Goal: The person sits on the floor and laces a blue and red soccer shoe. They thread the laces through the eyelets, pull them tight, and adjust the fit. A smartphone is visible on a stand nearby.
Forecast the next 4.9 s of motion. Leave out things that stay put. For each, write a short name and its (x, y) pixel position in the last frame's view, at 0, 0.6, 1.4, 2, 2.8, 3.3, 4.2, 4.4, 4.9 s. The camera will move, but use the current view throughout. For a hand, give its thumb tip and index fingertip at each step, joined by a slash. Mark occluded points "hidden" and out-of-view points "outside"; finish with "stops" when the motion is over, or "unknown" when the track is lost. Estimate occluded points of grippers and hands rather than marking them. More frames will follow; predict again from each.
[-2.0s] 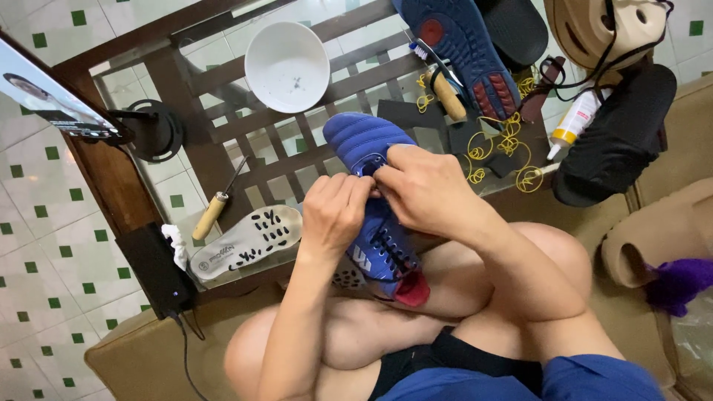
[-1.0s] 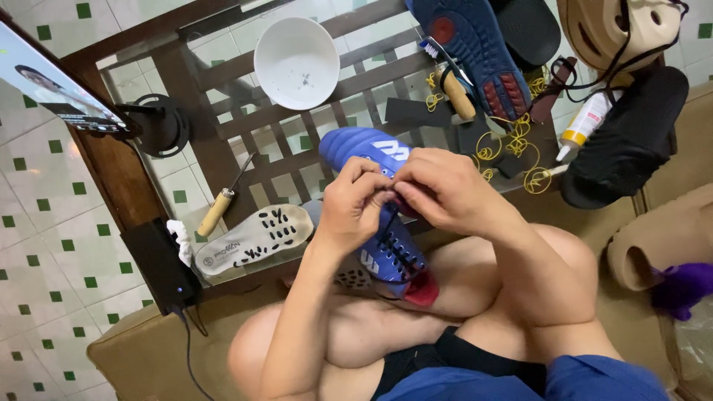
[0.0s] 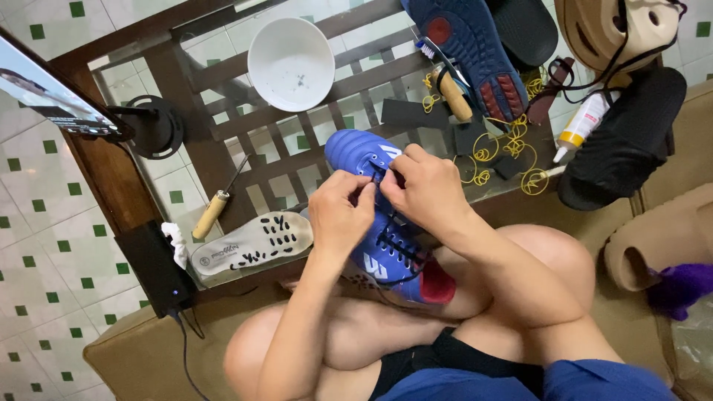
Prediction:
blue and red soccer shoe, partly laced: (379, 169) (385, 179) (379, 177) (378, 178) (390, 191) (391, 187) (390, 189) stops
right hand: (389, 173)/(395, 170) (420, 203)/(395, 172) (402, 183)/(400, 165) (399, 185)/(393, 167) (392, 176)/(386, 170) (417, 148)/(412, 154) (391, 158)/(385, 167) (389, 160)/(387, 165) (386, 164)/(383, 167)

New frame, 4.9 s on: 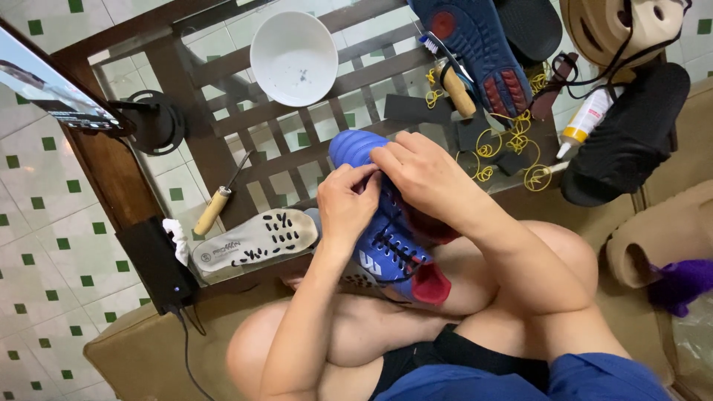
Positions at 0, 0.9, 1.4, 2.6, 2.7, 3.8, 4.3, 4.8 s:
black shoelace: (379, 176) (391, 181) (391, 183) (388, 182) (389, 182) (376, 176) (375, 183) (376, 183)
left hand: (379, 176)/(381, 170) (387, 181)/(383, 169) (387, 181)/(383, 169) (379, 175)/(381, 176) (378, 175)/(381, 176) (371, 179)/(379, 166) (374, 181)/(371, 181) (372, 181)/(372, 179)
right hand: (388, 159)/(385, 163) (392, 164)/(396, 170) (409, 200)/(398, 166) (408, 201)/(396, 150) (408, 201)/(396, 150) (377, 171)/(384, 171) (384, 185)/(389, 182) (386, 183)/(394, 183)

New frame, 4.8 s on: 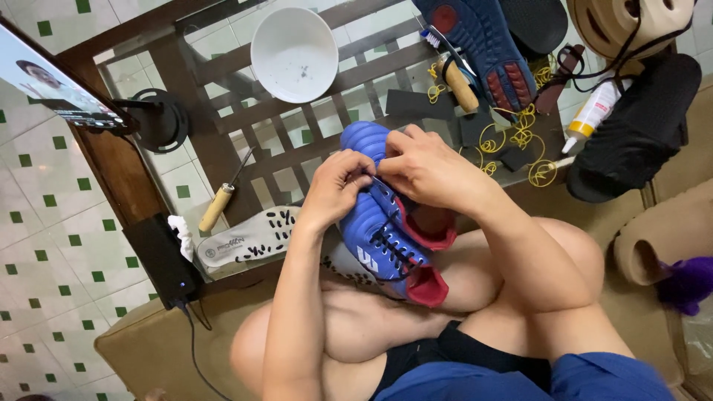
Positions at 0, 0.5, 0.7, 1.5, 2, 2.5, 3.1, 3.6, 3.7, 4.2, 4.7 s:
blue and red soccer shoe, partly laced: (394, 184) (392, 184) (393, 183) (397, 183) (397, 182) (395, 183) (393, 176) (405, 143) stops
blue and red soccer shoe, fully laced: (384, 245) (384, 245) (384, 245) (384, 245) (384, 245) (384, 245) (382, 245) (375, 200) stops
whitish insole with black marks: (254, 237) (254, 237) (254, 237) (254, 237) (254, 237) (254, 237) (254, 237) (254, 237) (254, 237) (262, 230) (257, 256)
black shoelace: (378, 179) (377, 179) (378, 179) (388, 179) (391, 178) (392, 184) (400, 146) stops
left hand: (374, 177)/(374, 176) (375, 178)/(374, 173) (373, 177)/(369, 153) (371, 176)/(366, 179) (377, 168)/(374, 172) (382, 165)/(380, 167) (367, 226)/(354, 203) (336, 146)/(325, 139) (339, 156)/(323, 145) (289, 236)/(286, 201) (293, 236)/(284, 212)
right hand: (388, 179)/(396, 179) (388, 174)/(394, 177) (388, 175)/(393, 176) (418, 219)/(407, 158) (415, 216)/(403, 165) (420, 209)/(399, 158) (426, 207)/(409, 153) (438, 177)/(435, 145) stops

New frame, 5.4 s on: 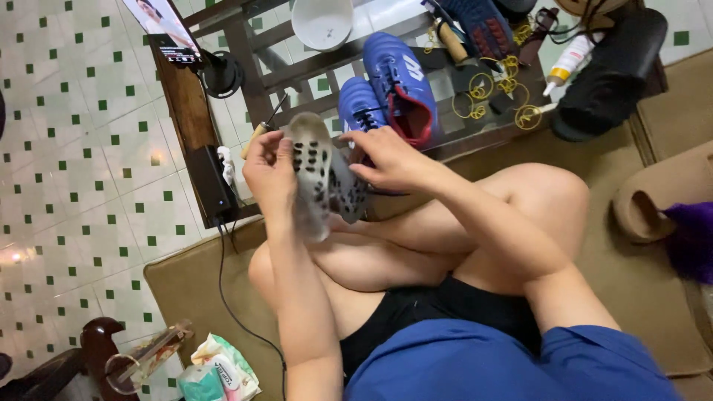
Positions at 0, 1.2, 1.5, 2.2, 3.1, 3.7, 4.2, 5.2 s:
blue and red soccer shoe, partly laced: (401, 88) (401, 88) (401, 88) (401, 88) (401, 88) (398, 89) (403, 103) (384, 103)
blue and red soccer shoe, fully laced: (362, 114) (362, 114) (362, 114) (372, 126) (388, 161) stops
whitish insole with black marks: (311, 174) (325, 197) (335, 187) (326, 186) (348, 130) (327, 120) stops
gray insole with black marks: (348, 187) (357, 151) (351, 152) (335, 169) (347, 122) (350, 149) stops
black shoelace: (392, 80) (392, 80) (392, 80) (392, 80) (392, 80) (379, 72) (380, 78) (373, 102)
left hand: (289, 139)/(283, 133) (296, 144)/(313, 165) (331, 149)/(326, 150) (296, 149)/(309, 150) (326, 91)/(317, 69) (341, 67)/(350, 63) (366, 63)/(374, 59) (360, 97)/(363, 95)
right hand: (352, 168)/(341, 136) (354, 153)/(373, 158) (361, 145)/(366, 144) (385, 185)/(395, 182) (347, 95)/(355, 98) (391, 66)/(389, 58) (383, 85)/(400, 76) (371, 100)/(376, 92)

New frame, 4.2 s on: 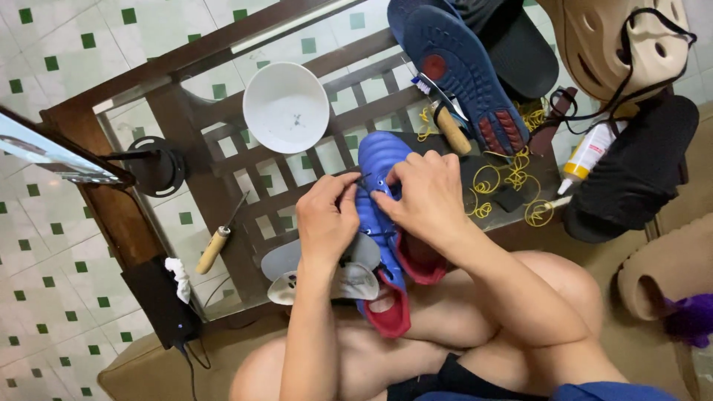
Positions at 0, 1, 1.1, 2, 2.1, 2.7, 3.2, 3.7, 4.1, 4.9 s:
blue and red soccer shoe, partly laced: (396, 200) (376, 217) (375, 216) (370, 226) (367, 228) (365, 223) (380, 229) (381, 228) (388, 235) (382, 236)
black shoelace: (369, 186) (368, 227) (367, 226) (358, 238) (356, 240) (356, 232) (368, 227) (367, 225) (375, 233) (373, 235)
left hand: (352, 182)/(362, 178) (351, 244)/(354, 242) (351, 243)/(355, 242) (333, 256)/(336, 265) (331, 259)/(334, 269) (344, 240)/(339, 247) (357, 229)/(347, 230) (349, 231)/(347, 230) (357, 230)/(358, 233) (338, 232)/(344, 232)
right hand: (374, 198)/(394, 186) (365, 243)/(371, 234) (364, 244)/(370, 235) (350, 253)/(354, 243) (348, 259)/(352, 248) (360, 252)/(354, 247) (369, 224)/(365, 218) (370, 222)/(367, 220) (384, 231)/(380, 213) (371, 231)/(375, 221)

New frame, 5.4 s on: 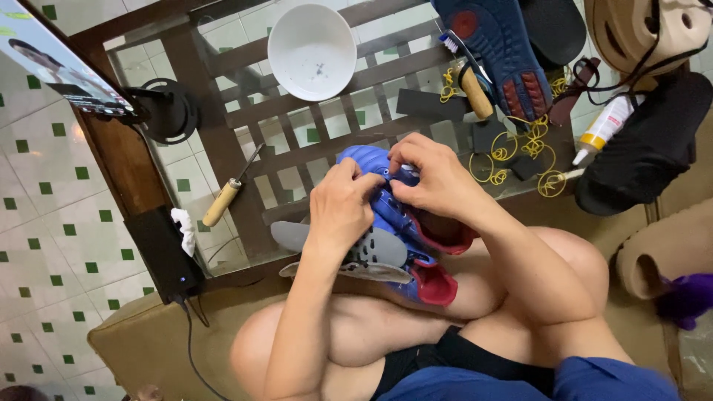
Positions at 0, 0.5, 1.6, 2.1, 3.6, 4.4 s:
blue and red soccer shoe, partly laced: (399, 199) (399, 197) (397, 198) (392, 191) (390, 215) (348, 183)
left hand: (367, 185)/(377, 185) (361, 177)/(376, 191) (365, 193)/(360, 198) (366, 182)/(357, 177) (377, 225)/(353, 204) (326, 160)/(316, 148)
right hand: (390, 185)/(396, 173) (395, 189)/(387, 182) (384, 191)/(383, 186) (380, 182)/(383, 181) (405, 192)/(424, 174) (361, 218)/(348, 199)

